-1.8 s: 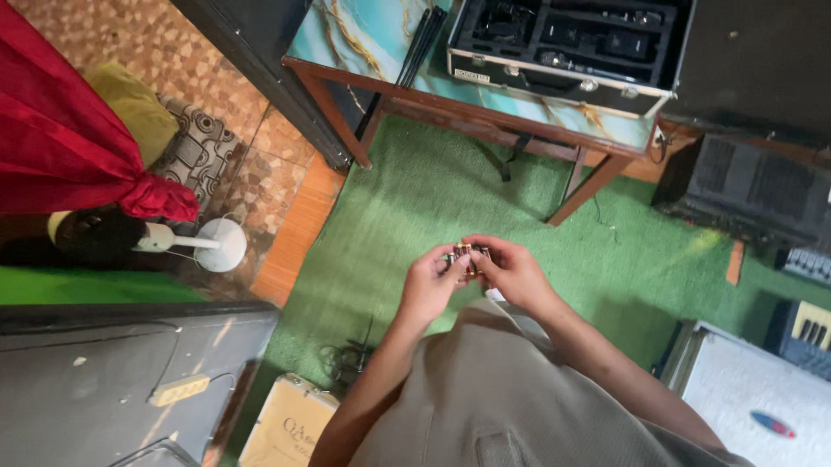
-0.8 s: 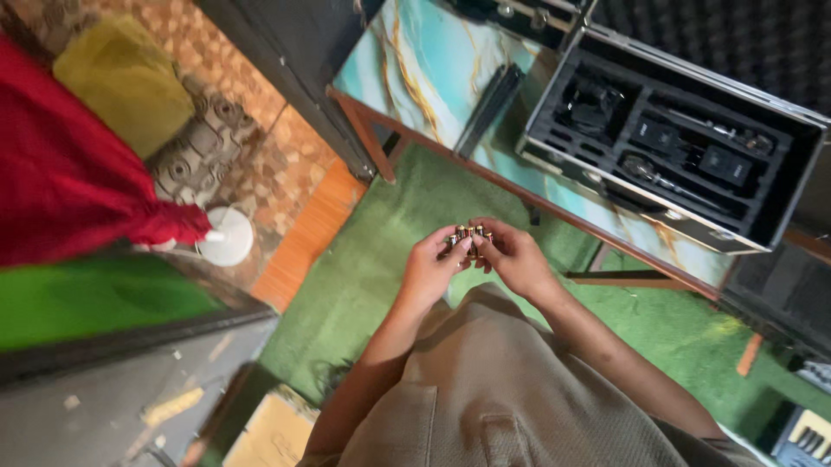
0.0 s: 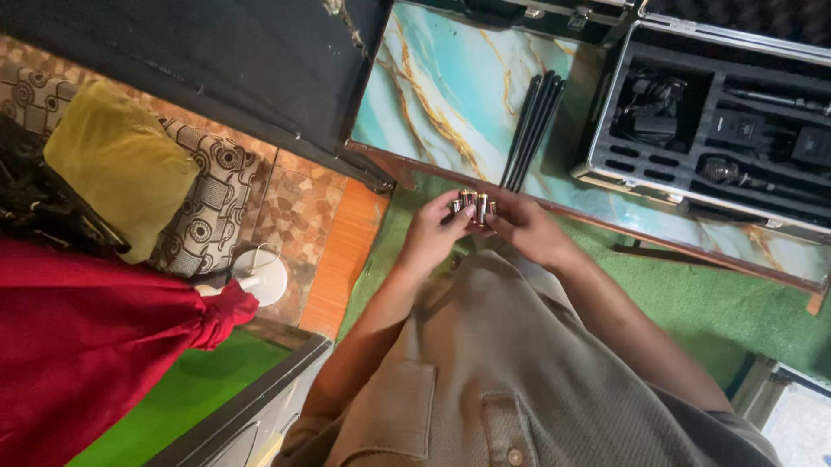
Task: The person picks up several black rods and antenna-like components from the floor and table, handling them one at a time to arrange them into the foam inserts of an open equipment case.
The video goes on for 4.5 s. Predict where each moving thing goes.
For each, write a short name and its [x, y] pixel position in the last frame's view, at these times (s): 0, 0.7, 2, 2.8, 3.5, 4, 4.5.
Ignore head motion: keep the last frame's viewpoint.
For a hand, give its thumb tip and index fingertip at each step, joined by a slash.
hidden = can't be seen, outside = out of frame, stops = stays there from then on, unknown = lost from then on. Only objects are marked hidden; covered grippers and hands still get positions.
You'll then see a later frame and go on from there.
bunch of AA batteries: [473, 208] [490, 138] [496, 123] [497, 117] [493, 114] [502, 118] [502, 118]
left hand: [469, 208]/[468, 193] [489, 136]/[488, 131] [488, 129]/[493, 120] [485, 132]/[496, 95] [480, 125]/[500, 98] [498, 106]/[504, 68] [531, 4]/outside
right hand: [488, 217]/[477, 191] [499, 131]/[494, 124] [501, 117]/[504, 109] [500, 120]/[509, 106] [501, 133]/[511, 101] [515, 118]/[533, 82] [634, 20]/outside

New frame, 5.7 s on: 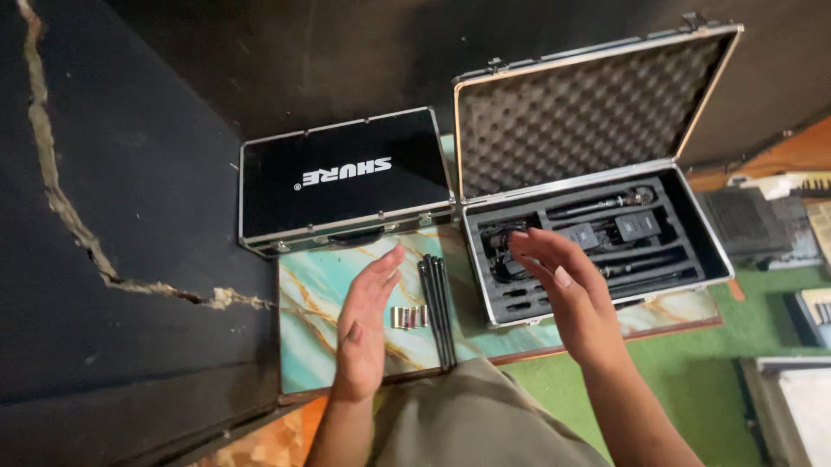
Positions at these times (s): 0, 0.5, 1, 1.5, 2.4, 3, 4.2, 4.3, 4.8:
left hand: [360, 326]/[391, 260] [346, 316]/[386, 265] [474, 333]/[502, 291] [716, 439]/[736, 414] outside outside outside outside outside
right hand: [559, 274]/[534, 236] [545, 329]/[540, 287] [624, 443]/[639, 401] outside outside outside outside outside outside

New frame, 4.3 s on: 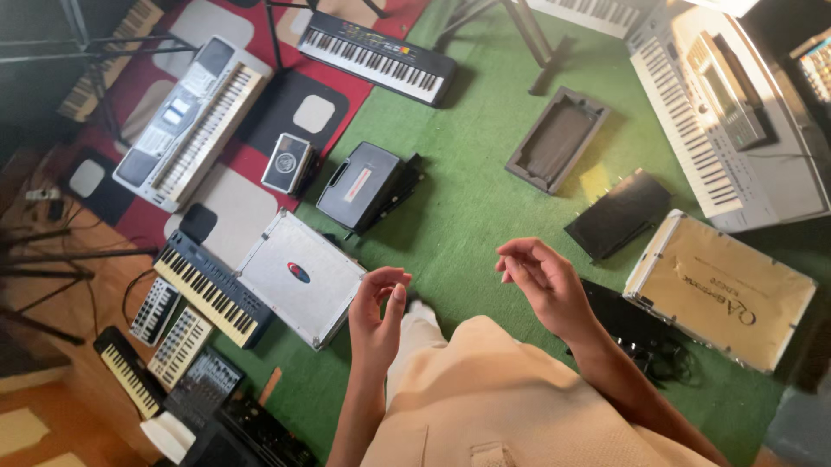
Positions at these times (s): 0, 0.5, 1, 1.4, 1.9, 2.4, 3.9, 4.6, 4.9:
left hand: [402, 287]/[401, 276] [430, 124]/[434, 115] [506, 47]/[513, 46] [658, 49]/[665, 46] [777, 71]/[785, 65] outside [827, 144]/outside [654, 224]/[657, 221] [639, 233]/[645, 229]
right hand: [509, 267]/[500, 258] [531, 147]/[525, 140] [580, 117]/[584, 109] [717, 142]/[727, 133] outside outside [819, 208]/[815, 211] [637, 248]/[640, 250] [619, 250]/[623, 254]

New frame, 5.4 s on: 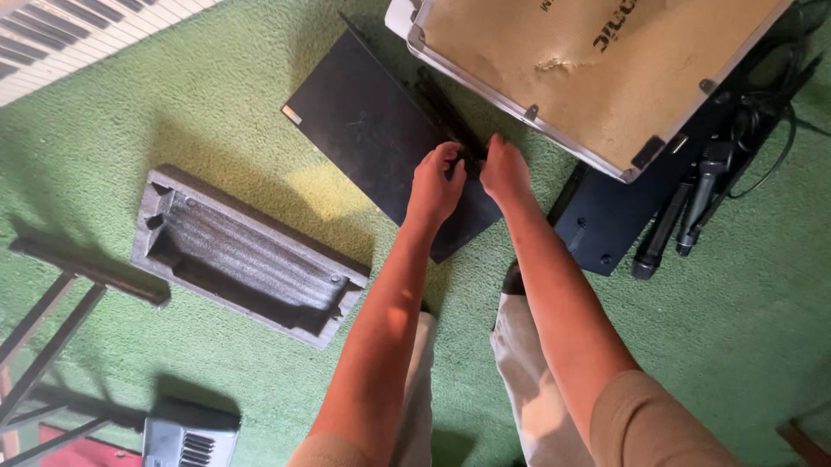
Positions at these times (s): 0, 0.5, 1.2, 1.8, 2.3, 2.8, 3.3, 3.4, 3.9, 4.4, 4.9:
black rod antenna: [454, 117] [465, 120] [516, 307] hidden hidden hidden hidden hidden hidden hidden hidden
black rod antenna: [440, 123] [454, 129] [476, 259] hidden hidden hidden hidden hidden hidden hidden outside
left hand: [463, 165]/[457, 149] [470, 172]/[465, 162] outside unknown
right hand: [485, 164]/[493, 151] [497, 168]/[500, 164] outside unknown

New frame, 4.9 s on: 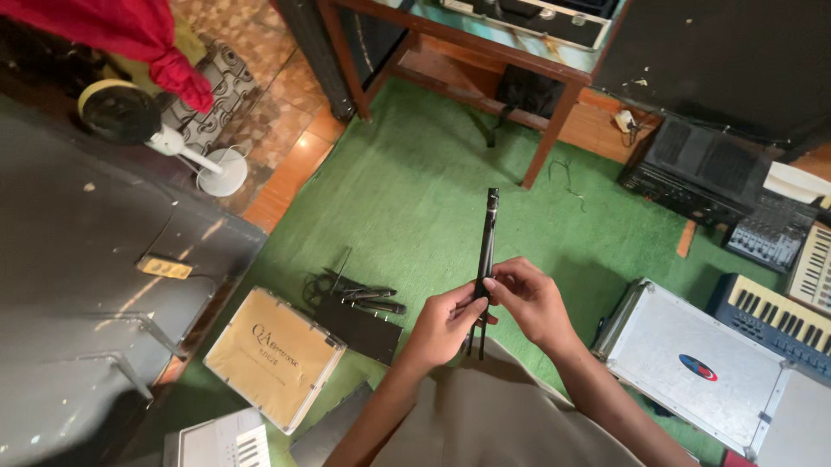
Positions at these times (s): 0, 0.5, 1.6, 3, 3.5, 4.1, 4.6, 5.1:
black rod antenna: [488, 270] [499, 204] [456, 50] outside outside outside outside outside
black rod antenna: [483, 272] [493, 213] [453, 65] outside outside outside outside outside
left hand: [484, 302]/[493, 286] [488, 234]/[493, 226] [444, 81]/[451, 74] outside outside outside outside outside
right hand: [490, 284]/[489, 277] [496, 224]/[497, 217] [453, 78]/[456, 73] outside outside outside outside outside

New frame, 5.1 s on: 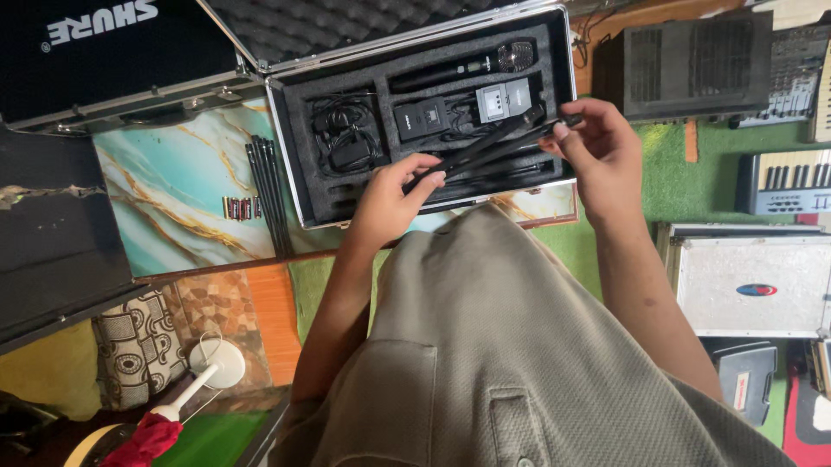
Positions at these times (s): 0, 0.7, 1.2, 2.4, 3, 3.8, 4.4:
black rod antenna: [500, 154] [564, 102] [479, 167] [458, 177] [460, 181] [496, 175] [496, 175]
black rod antenna: [475, 149] [426, 121] [439, 144] [431, 165] [428, 164] [487, 137] [501, 120]
left hand: [438, 177]/[437, 164] [410, 170]/[415, 160] [420, 174]/[416, 166] [417, 188]/[412, 181] [414, 183]/[406, 175] [468, 171]/[470, 156] [481, 175]/[483, 155]
right hand: [558, 129]/[564, 108] [565, 107]/[587, 69] [459, 187]/[440, 166] [514, 175]/[511, 168] [518, 174]/[514, 167] [504, 125]/[498, 124] [507, 114]/[502, 106]

